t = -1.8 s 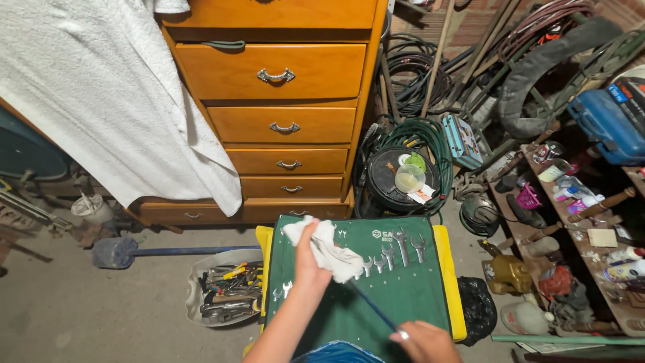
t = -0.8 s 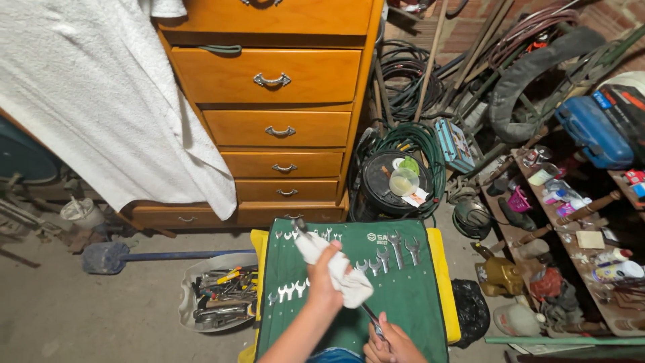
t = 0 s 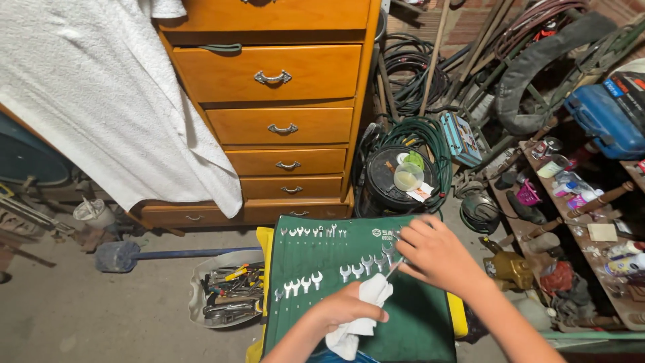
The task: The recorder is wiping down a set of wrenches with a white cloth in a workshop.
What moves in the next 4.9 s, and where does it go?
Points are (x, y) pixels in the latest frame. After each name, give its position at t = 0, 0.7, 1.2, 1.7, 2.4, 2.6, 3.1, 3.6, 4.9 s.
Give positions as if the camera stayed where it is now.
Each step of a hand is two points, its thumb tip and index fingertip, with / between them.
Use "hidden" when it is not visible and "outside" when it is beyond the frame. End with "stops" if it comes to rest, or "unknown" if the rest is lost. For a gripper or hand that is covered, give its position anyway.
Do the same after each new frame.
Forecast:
white cloth: (361, 313) (338, 267) (343, 262) (356, 286) (352, 280) (355, 284) (337, 269) (333, 259) (338, 264)
steel combination wrench: (387, 276) (381, 300) (372, 285) (361, 290) (370, 309) (373, 312) (358, 301) (355, 292) (360, 291)
left hand: (384, 320)/(384, 306) (318, 255)/(340, 249) (312, 251)/(337, 234) (329, 266)/(353, 260) (348, 259)/(351, 260) (358, 268)/(355, 265) (337, 254)/(336, 251) (331, 241)/(333, 238) (336, 246)/(337, 245)
right hand: (400, 266)/(403, 247) (397, 316)/(410, 316) (386, 312)/(391, 320) (376, 322)/(383, 323) (384, 341)/(386, 341) (387, 340)/(386, 339) (384, 329)/(379, 324) (386, 324)/(371, 321) (386, 308)/(378, 324)

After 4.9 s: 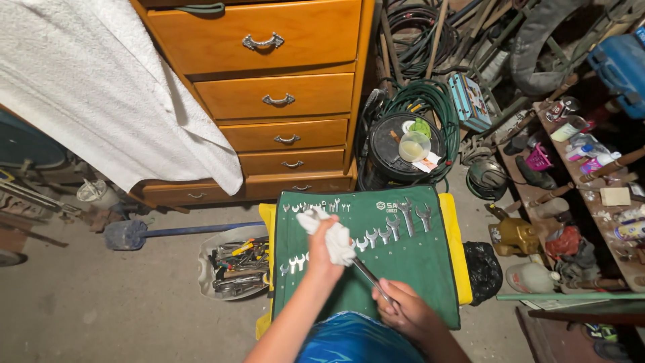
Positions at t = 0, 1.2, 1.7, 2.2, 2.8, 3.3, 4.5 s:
white cloth: (336, 239) (343, 246) (342, 247) (331, 242) (328, 241) (329, 244) (358, 260)
left hand: (334, 221)/(334, 219) (340, 225)/(338, 222) (337, 227)/(336, 223) (329, 223)/(328, 223) (325, 223)/(324, 222) (324, 227)/(326, 227) (360, 242)/(357, 238)
right hand: (385, 280)/(377, 296) (375, 281)/(372, 281) (380, 287)/(375, 287) (384, 291)/(379, 299) (383, 285)/(382, 298) (386, 289)/(387, 304) (380, 293)/(379, 305)

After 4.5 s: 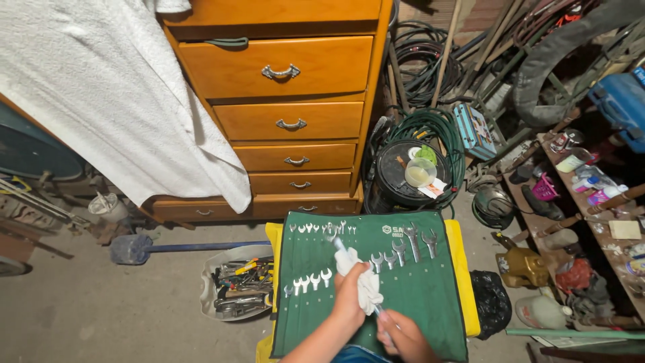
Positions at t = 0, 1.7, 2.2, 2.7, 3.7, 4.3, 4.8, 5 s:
white cloth: (363, 282) (351, 269) (363, 272) (366, 295) (322, 255) (364, 293) (339, 306) (334, 264)
steel combination wrench: (365, 287) (348, 274) (357, 267) (361, 289) (367, 289) (368, 260) (389, 295) (384, 270)
left hand: (364, 265)/(361, 260) (344, 254)/(344, 250) (357, 254)/(355, 249) (361, 274)/(359, 269) (315, 236)/(319, 235) (376, 279)/(375, 271) (357, 308)/(362, 306) (331, 247)/(347, 249)

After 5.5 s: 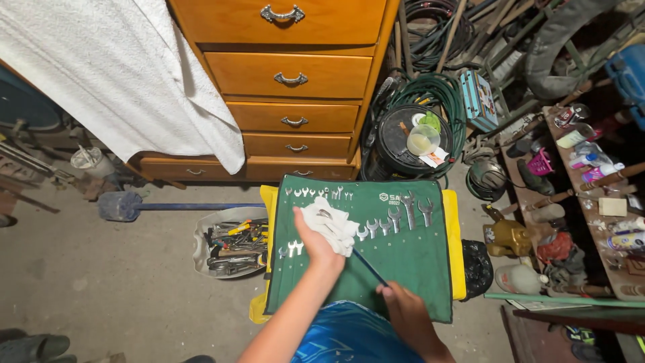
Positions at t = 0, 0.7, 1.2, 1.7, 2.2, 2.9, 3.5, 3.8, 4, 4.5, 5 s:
white cloth: (331, 226) (361, 249) (338, 238) (353, 262) (314, 269) (266, 285) (260, 286) (260, 287) (263, 286) stops
steel combination wrench: (363, 260) (350, 238) (349, 267) (354, 279) (352, 242) (362, 203) (355, 202) (351, 216) (346, 220) (338, 232) (338, 232)
left hand: (296, 210)/(325, 198) (322, 228)/(345, 218) (345, 221)/(344, 225) (361, 253)/(363, 253) (310, 262)/(314, 262) (264, 282)/(269, 274) (259, 282)/(263, 277) (260, 281)/(263, 277) (263, 281)/(266, 277) stops
right hand: (386, 288)/(382, 286) (383, 277)/(372, 276) (376, 284)/(361, 276) (349, 227)/(350, 232) (371, 211)/(364, 217) (372, 187)/(370, 188) (358, 182)/(357, 185) (349, 206)/(350, 209) (343, 221)/(348, 221) (355, 229)/(356, 229) (353, 228)/(363, 228)

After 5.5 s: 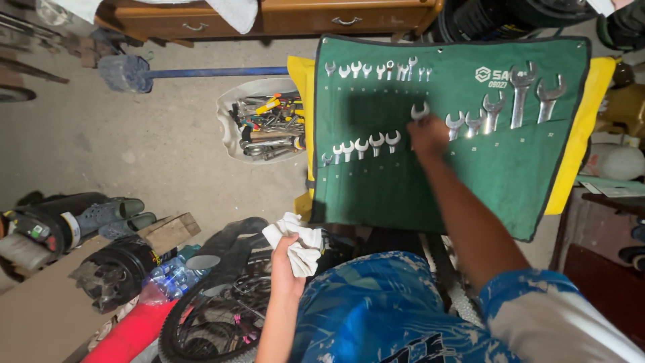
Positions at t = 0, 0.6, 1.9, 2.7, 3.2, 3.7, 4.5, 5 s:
white cloth: (297, 243) (304, 237) (514, 288) (511, 277) (504, 262) (496, 262) (432, 211) (439, 217)
steel combination wrench: (419, 123) (449, 55) (505, 197) (508, 187) (500, 189) (617, 187) (439, 206) (443, 197)
left hand: (293, 235)/(299, 226) (295, 235)/(306, 211) (559, 307)/(546, 280) (545, 292)/(531, 272) (539, 278)/(531, 260) (519, 286)/(518, 251) (412, 173)/(443, 187) (418, 179)/(442, 179)
right hand: (410, 123)/(420, 123) (477, 6)/(480, 3) (616, 195)/(606, 186) outside (628, 263)/outside outside (497, 292)/(490, 305) (487, 269)/(495, 268)

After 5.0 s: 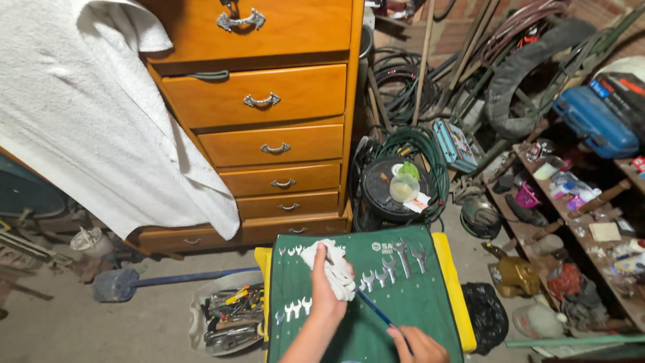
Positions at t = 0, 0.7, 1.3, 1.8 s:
white cloth: (334, 269) (328, 269) (360, 289) (350, 293)
steel combination wrench: (369, 304) (365, 306) (360, 290) (353, 292)
left hand: (316, 246)/(331, 248) (300, 252)/(324, 245) (322, 263)/(347, 260) (355, 276)/(357, 279)
right hand: (393, 332)/(398, 331) (396, 342)/(394, 327) (391, 333)/(394, 319) (384, 330)/(377, 347)

